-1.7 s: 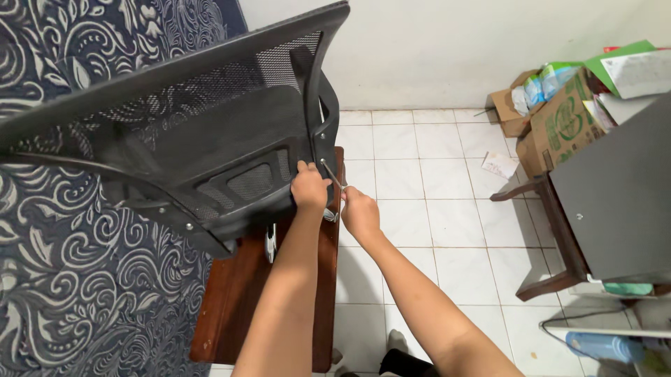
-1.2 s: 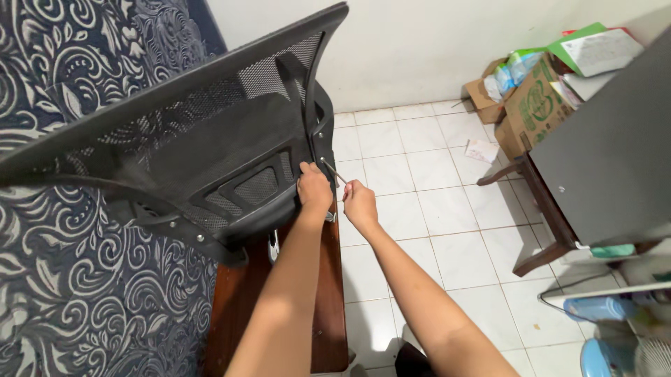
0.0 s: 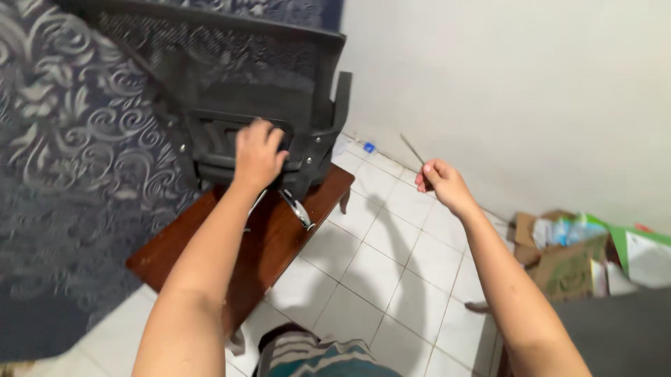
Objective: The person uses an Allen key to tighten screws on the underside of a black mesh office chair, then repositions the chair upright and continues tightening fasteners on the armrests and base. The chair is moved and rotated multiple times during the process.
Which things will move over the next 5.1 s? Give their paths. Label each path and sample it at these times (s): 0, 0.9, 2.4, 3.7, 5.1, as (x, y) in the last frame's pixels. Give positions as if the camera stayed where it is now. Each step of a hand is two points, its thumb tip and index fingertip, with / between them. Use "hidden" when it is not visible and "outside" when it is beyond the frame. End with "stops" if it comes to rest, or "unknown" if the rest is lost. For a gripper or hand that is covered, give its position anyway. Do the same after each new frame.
black mesh office chair: (246, 110) (256, 108) (285, 100) (279, 101) (272, 108)
long silver Allen key: (415, 153) hidden (315, 82) (327, 53) (293, 144)
left hand: (285, 156)/(279, 131) (319, 161)/(302, 144) (323, 151)/(298, 138) (216, 163)/(164, 157) (235, 153)/(249, 153)
right hand: (427, 164)/(421, 174) (323, 87)/(323, 93) (310, 86)/(317, 89) (338, 67)/(344, 61) (305, 132)/(313, 132)

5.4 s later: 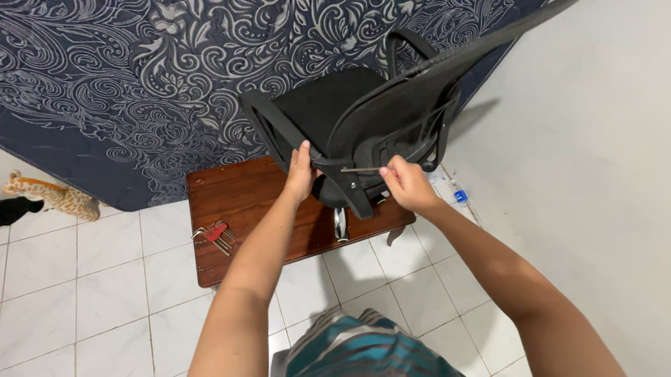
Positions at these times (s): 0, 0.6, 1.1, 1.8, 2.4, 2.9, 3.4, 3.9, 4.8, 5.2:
black mesh office chair: (356, 120) (358, 116) (358, 117) (355, 115) (354, 114) (354, 113) (360, 112) (351, 104) (365, 112) (371, 105)
long silver Allen key: (364, 170) (368, 172) (367, 172) (362, 176) (361, 177) (368, 188) (457, 142) (472, 65) (426, 133) (402, 111)
left hand: (305, 142)/(312, 140) (321, 151)/(312, 143) (320, 151)/(313, 145) (321, 149)/(313, 142) (320, 150)/(313, 144) (319, 151)/(310, 143) (278, 136)/(286, 141) (291, 184)/(285, 194) (356, 201)/(342, 200) (381, 208)/(370, 203)
right hand: (383, 169)/(392, 174) (383, 179)/(395, 183) (387, 173)/(385, 186) (371, 185)/(373, 200) (369, 188)/(373, 200) (382, 194)/(386, 210) (474, 151)/(469, 165) (486, 77)/(476, 69) (430, 135)/(439, 143) (418, 109)/(416, 122)

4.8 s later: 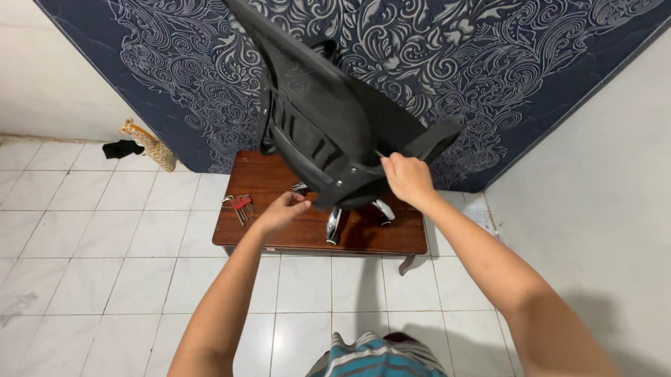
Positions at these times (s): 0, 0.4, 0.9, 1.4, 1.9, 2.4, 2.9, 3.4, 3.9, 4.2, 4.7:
black mesh office chair: (341, 126) (343, 121) (332, 136) (332, 124) (329, 123) (337, 136) (333, 140) (333, 170) (278, 267) (257, 312) (255, 320)
long silver Allen key: (381, 155) (359, 129) (376, 101) (397, 97) (420, 52) (399, 39) hidden hidden hidden (321, 202) (334, 208)
left hand: (309, 202)/(303, 199) (322, 213)/(323, 209) (377, 196)/(386, 195) (369, 161)/(375, 160) (299, 160)/(304, 159) (309, 168)/(312, 173) (326, 175)/(313, 177) (298, 227)/(288, 226) outside outside outside
right hand: (382, 158)/(394, 169) (373, 131)/(374, 143) (389, 90)/(384, 98) (407, 79)/(407, 90) (425, 58)/(427, 65) (391, 63)/(397, 43) (390, 63)/(392, 51) (401, 87)/(408, 71) (358, 178)/(364, 162) (322, 226)/(327, 212) (304, 239)/(302, 226)

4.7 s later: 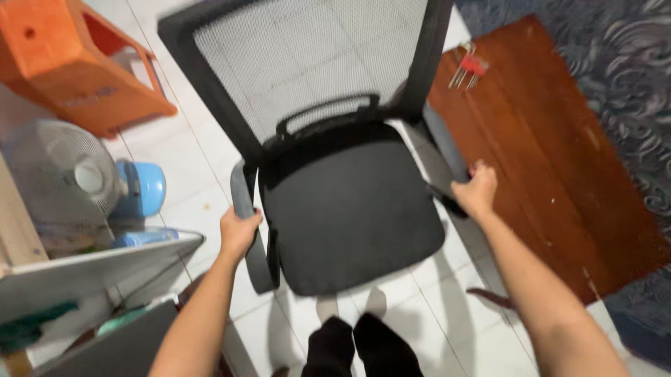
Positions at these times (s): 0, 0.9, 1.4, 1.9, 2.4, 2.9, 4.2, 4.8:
black mesh office chair: (341, 178) (340, 184) (340, 184) (340, 184) (360, 206) (352, 193) (364, 204) (357, 197)
long silver Allen key: (548, 207) (555, 251) (586, 372) outside (527, 297) (496, 225) (474, 248) (468, 242)
left hand: (259, 214)/(254, 209) (247, 253)/(224, 230) (274, 373)/(256, 339) outside/(317, 354) (370, 315)/(357, 280) (349, 292)/(335, 258) (472, 272)/(451, 268) (466, 274)/(449, 266)
right hand: (456, 181)/(472, 170) (537, 249)/(529, 248) outside/(564, 350) outside (497, 309)/(512, 304) (478, 232)/(493, 243) (464, 256)/(465, 252) (456, 247)/(463, 244)

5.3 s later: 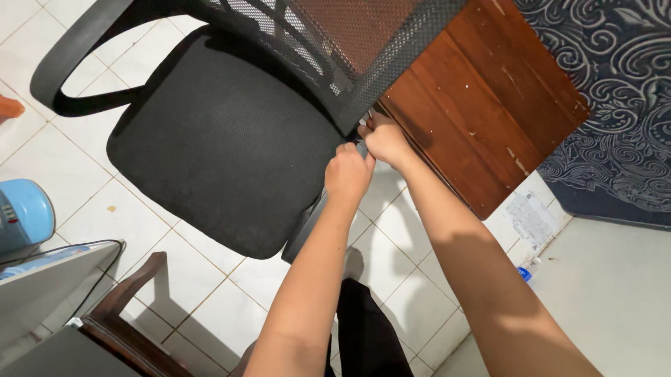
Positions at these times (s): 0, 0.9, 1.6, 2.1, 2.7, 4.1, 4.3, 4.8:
black mesh office chair: (250, 110) (253, 109) (279, 146) (310, 198) (283, 203) (233, 229) (233, 228) (240, 219)
long silver Allen key: (369, 117) (373, 122) (357, 182) (358, 222) (309, 230) (303, 218) (303, 220) (321, 228)
left hand: (374, 153)/(352, 155) (370, 151)/(347, 153) (357, 199)/(341, 193) (312, 253)/(305, 232) (265, 244)/(238, 240) stops
right hand: (360, 128)/(365, 117) (359, 136)/(367, 140) (349, 189)/(354, 198) (364, 230)/(360, 233) (320, 238)/(316, 238) (318, 230)/(318, 231) (316, 229)/(314, 233) (332, 241)/(331, 253)

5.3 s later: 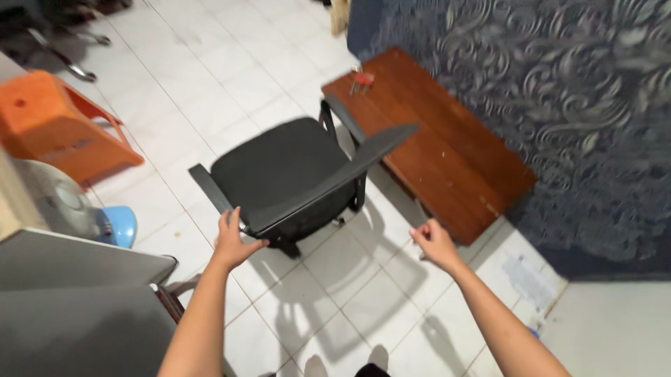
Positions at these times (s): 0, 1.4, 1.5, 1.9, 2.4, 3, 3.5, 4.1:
black mesh office chair: (294, 178) (231, 104) (225, 88) (208, 30) outside outside outside outside
long silver Allen key: (423, 213) (280, 86) (274, 77) (260, 27) outside outside outside (338, 23)
left hand: (268, 241)/(239, 204) (168, 120)/(162, 116) (162, 103)/(158, 98) (152, 22)/(151, 20) outside outside outside outside
right hand: (412, 229)/(424, 232) (291, 108)/(299, 97) (287, 93)/(294, 84) (270, 48)/(275, 38) (281, 1)/outside outside outside/(305, 6) (329, 28)/(332, 37)

